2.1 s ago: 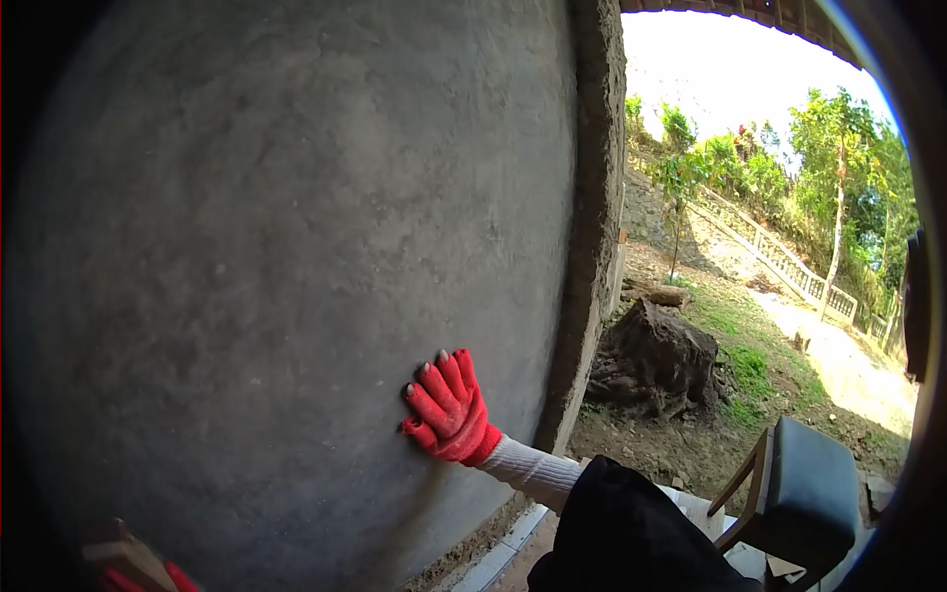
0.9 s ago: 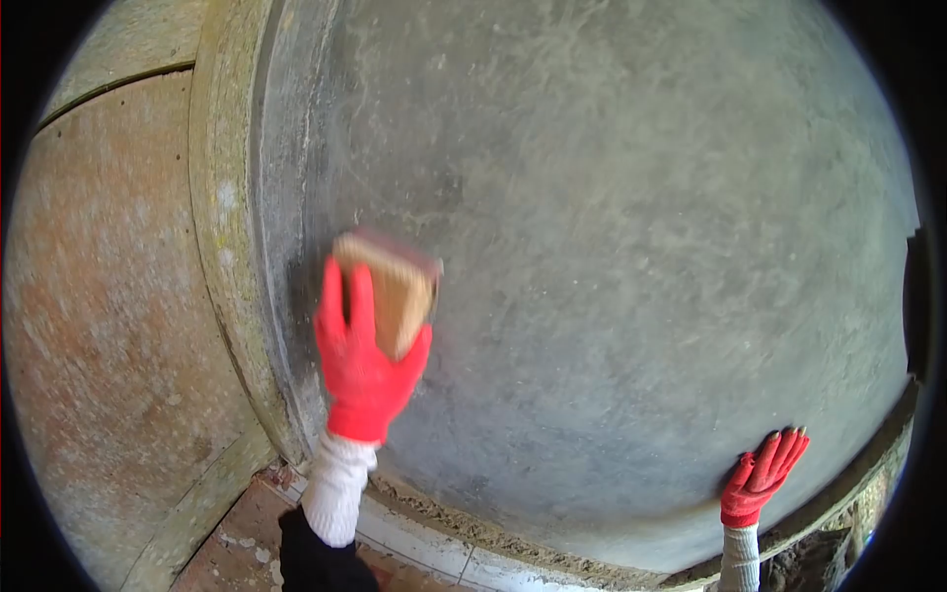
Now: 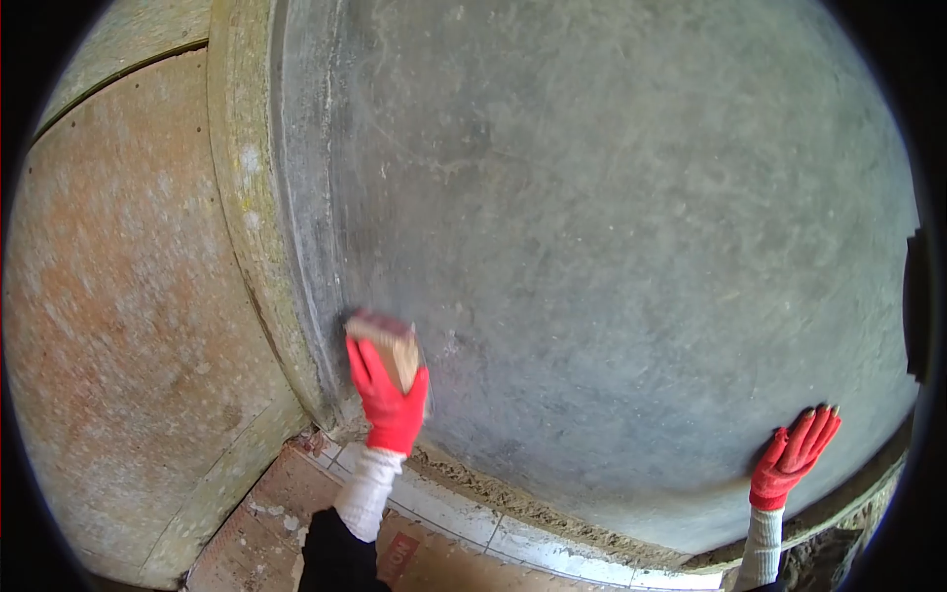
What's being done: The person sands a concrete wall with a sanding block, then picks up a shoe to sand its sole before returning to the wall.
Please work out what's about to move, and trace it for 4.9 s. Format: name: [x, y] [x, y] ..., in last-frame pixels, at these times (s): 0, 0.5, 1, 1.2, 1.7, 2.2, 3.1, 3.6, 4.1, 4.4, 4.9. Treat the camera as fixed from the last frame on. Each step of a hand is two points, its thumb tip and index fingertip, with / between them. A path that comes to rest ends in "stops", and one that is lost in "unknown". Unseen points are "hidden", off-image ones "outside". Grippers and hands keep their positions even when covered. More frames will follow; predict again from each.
wooden sanding block: [385, 352] [384, 300] [374, 270] [386, 386] [402, 287] [395, 210] [404, 402] [403, 401] [467, 328] [579, 277] [573, 413]
left hand: [426, 367]/[364, 332] [424, 318]/[357, 274] [402, 292]/[339, 235] [422, 393]/[361, 367] [438, 312]/[368, 260] [437, 225]/[359, 160] [434, 399]/[375, 374] [434, 400]/[372, 382] [506, 348]/[446, 299] [610, 296]/[577, 213] [594, 431]/[580, 396]
right hand: [787, 427]/[813, 402] [789, 428]/[813, 404] [791, 428]/[813, 403] [792, 429]/[814, 404] [788, 430]/[811, 404] [787, 429]/[811, 404] [791, 427]/[813, 402] [788, 426]/[811, 403] [781, 427]/[806, 405] [764, 449]/[788, 431] [674, 535]/[695, 518]

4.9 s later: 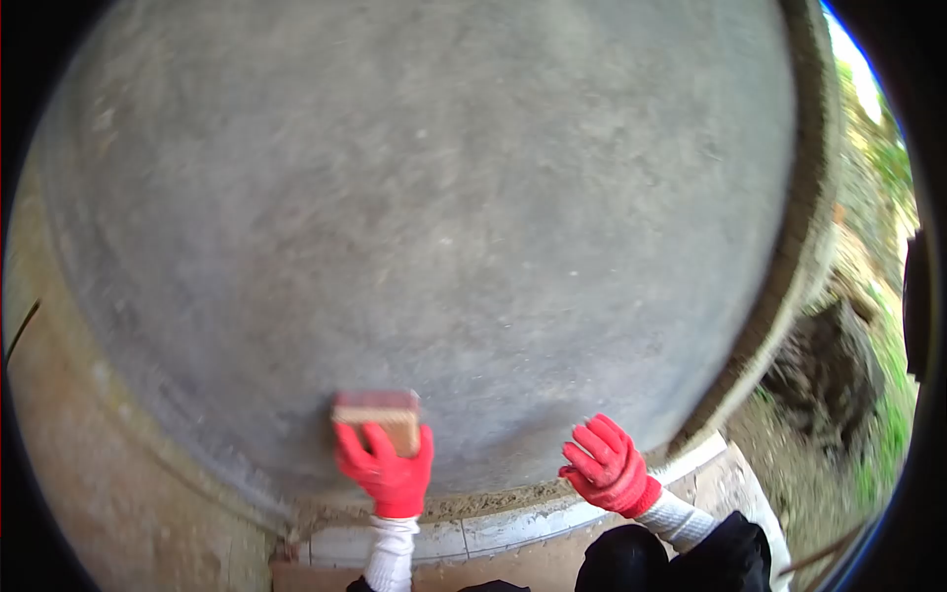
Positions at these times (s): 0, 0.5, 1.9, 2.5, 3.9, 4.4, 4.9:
wooden sanding block: [377, 425] [442, 433] [702, 328] [682, 367] [719, 319] [719, 337] [669, 344]
left hand: [417, 426]/[364, 412] [460, 448]/[448, 434] [558, 463]/[561, 422] [661, 411]/[688, 372] [633, 341]/[657, 314] [544, 303]/[569, 258] [541, 306]/[565, 266]
right hand: [569, 464]/[567, 444] [463, 481]/[455, 451] [662, 348]/[714, 330] [647, 382]/[695, 370] [694, 337]/[739, 319] [693, 343]/[735, 331] [646, 362]/[685, 338]

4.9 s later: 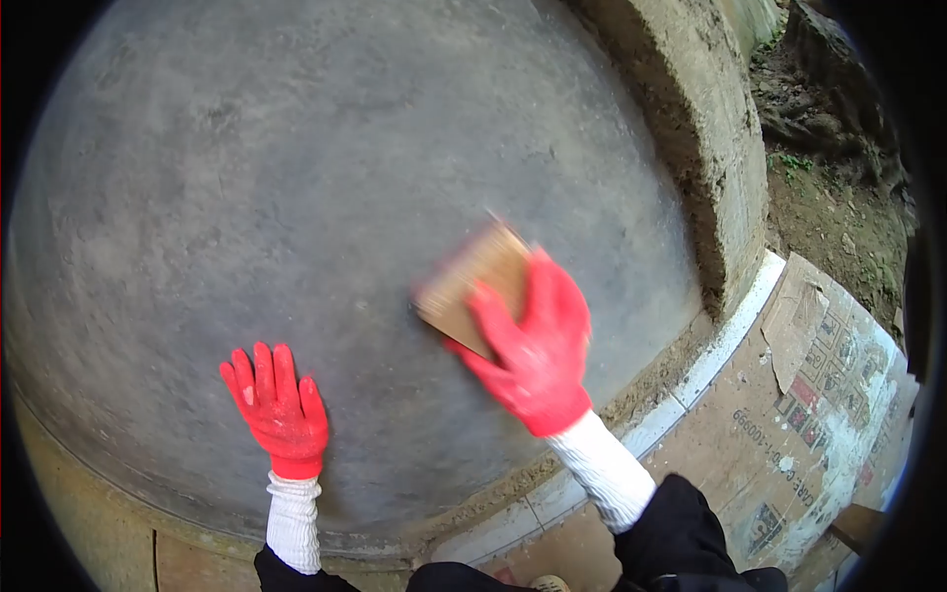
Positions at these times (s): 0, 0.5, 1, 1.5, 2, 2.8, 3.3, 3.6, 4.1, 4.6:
wooden sanding block: [476, 292] [487, 384] [522, 443] [477, 464] [358, 496] [448, 488] [485, 447] [580, 360] [624, 331] [630, 338]
left hand: [302, 373]/[278, 339] [300, 378]/[279, 347] [369, 505]/[347, 488] [437, 515]/[410, 497] [386, 491]/[368, 486] [460, 492]/[426, 498] [495, 452]/[487, 447] [601, 356]/[612, 331] [634, 341]/[657, 318] [642, 348]/[661, 328]
right hand: [471, 330]/[478, 277] [477, 408]/[483, 388] [494, 453]/[522, 438] [463, 477]/[470, 466] [367, 519]/[353, 507] [498, 521]/[499, 506] [503, 445]/[491, 423] [625, 527]/[625, 501] unknown

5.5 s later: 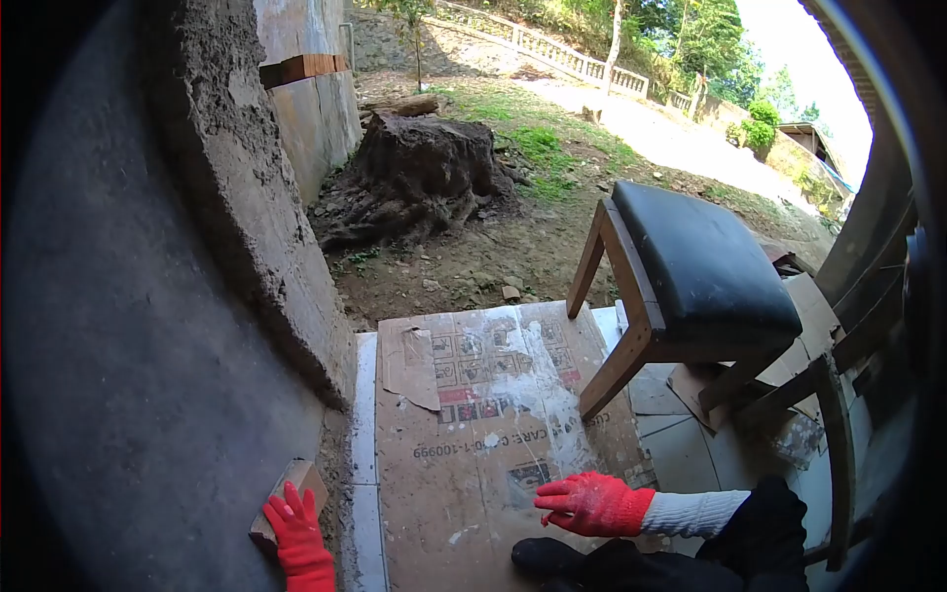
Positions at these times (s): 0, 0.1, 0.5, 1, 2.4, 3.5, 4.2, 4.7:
wooden sanding block: [290, 503] [284, 464] [291, 505] [286, 529] [285, 454] [252, 387] [293, 398] [257, 393]
left hand: [297, 498]/[300, 477] [297, 466]/[299, 440] [299, 508]/[302, 486] [305, 540]/[291, 511] outside outside outside outside
right hand: [549, 518]/[539, 500] [538, 525]/[527, 505] [473, 557]/[468, 535] [304, 527]/[301, 495] [267, 444]/[302, 402] [251, 435]/[257, 369] [283, 430]/[295, 374] [249, 433]/[263, 371]

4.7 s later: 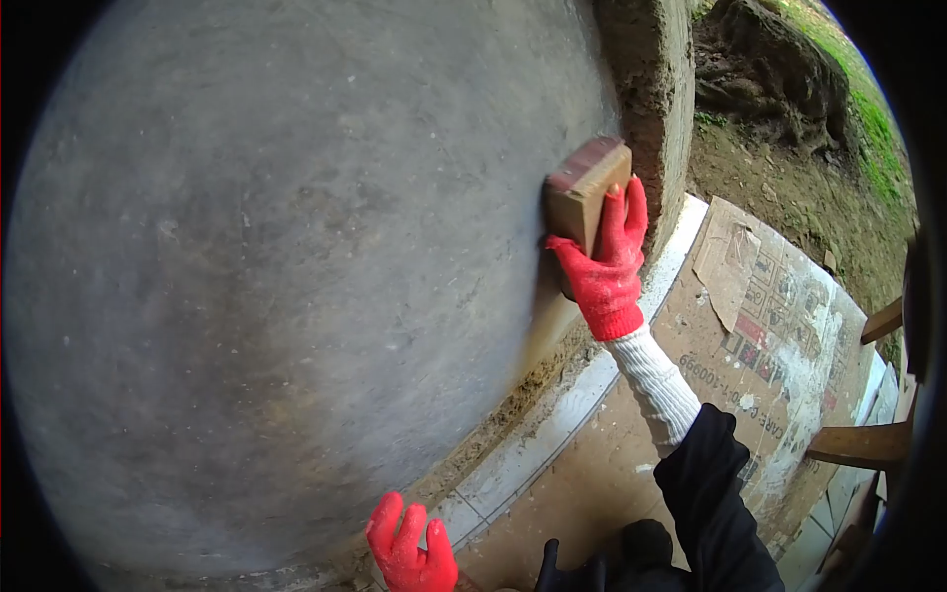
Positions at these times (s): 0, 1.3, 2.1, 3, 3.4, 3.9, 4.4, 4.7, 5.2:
wooden sanding block: [587, 200] [480, 333] [417, 401] [357, 459] [382, 457] [346, 503] [339, 530] [289, 557] [299, 564]
left hand: [438, 527]/[420, 505] [407, 543]/[386, 525] [387, 561]/[362, 543] [436, 505]/[377, 490] [402, 471]/[394, 453] [375, 493]/[321, 527] [362, 509]/[319, 551] [308, 536]/[277, 579] [317, 542]/[288, 580]
right hand: [546, 240]/[614, 178] [467, 367]/[487, 340] [421, 424]/[408, 424] [366, 491]/[342, 484] [396, 489]/[349, 493] [323, 543]/[255, 543] [358, 568]/[298, 568] [373, 554]/[310, 547] [379, 549]/[316, 539]

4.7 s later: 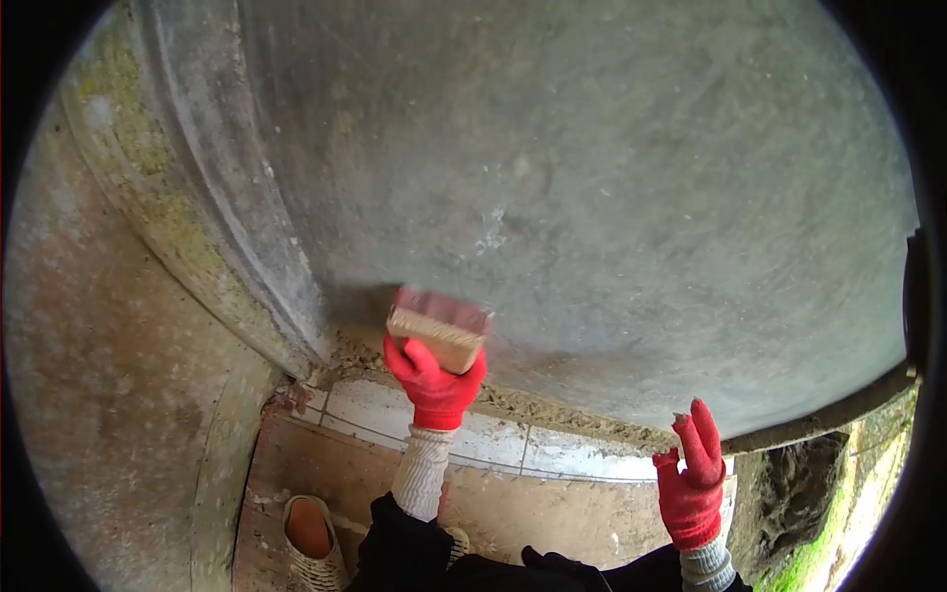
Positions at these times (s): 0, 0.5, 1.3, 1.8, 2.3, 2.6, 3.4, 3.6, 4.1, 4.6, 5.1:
wooden sanding block: [438, 329] [370, 321] [349, 312] [347, 281] [359, 290] [368, 286] [393, 286] [385, 319] [426, 318] [450, 315] [466, 350]
left hand: [469, 333]/[408, 337] [412, 328]/[343, 324] [390, 320]/[315, 306] [394, 300]/[312, 279] [409, 306]/[333, 295] [415, 302]/[337, 293] [440, 304]/[356, 289] [427, 317]/[355, 300] [469, 334]/[388, 319] [485, 328]/[428, 328] [504, 345]/[434, 325]
right hand: [662, 457]/[679, 417] [660, 456]/[672, 413] [657, 442]/[670, 403] [655, 446]/[665, 405] [650, 434]/[667, 397] [658, 434]/[683, 395] [664, 446]/[691, 407] [682, 439]/[705, 402] [675, 435]/[694, 395] [681, 436]/[692, 400] [684, 435]/[700, 395]

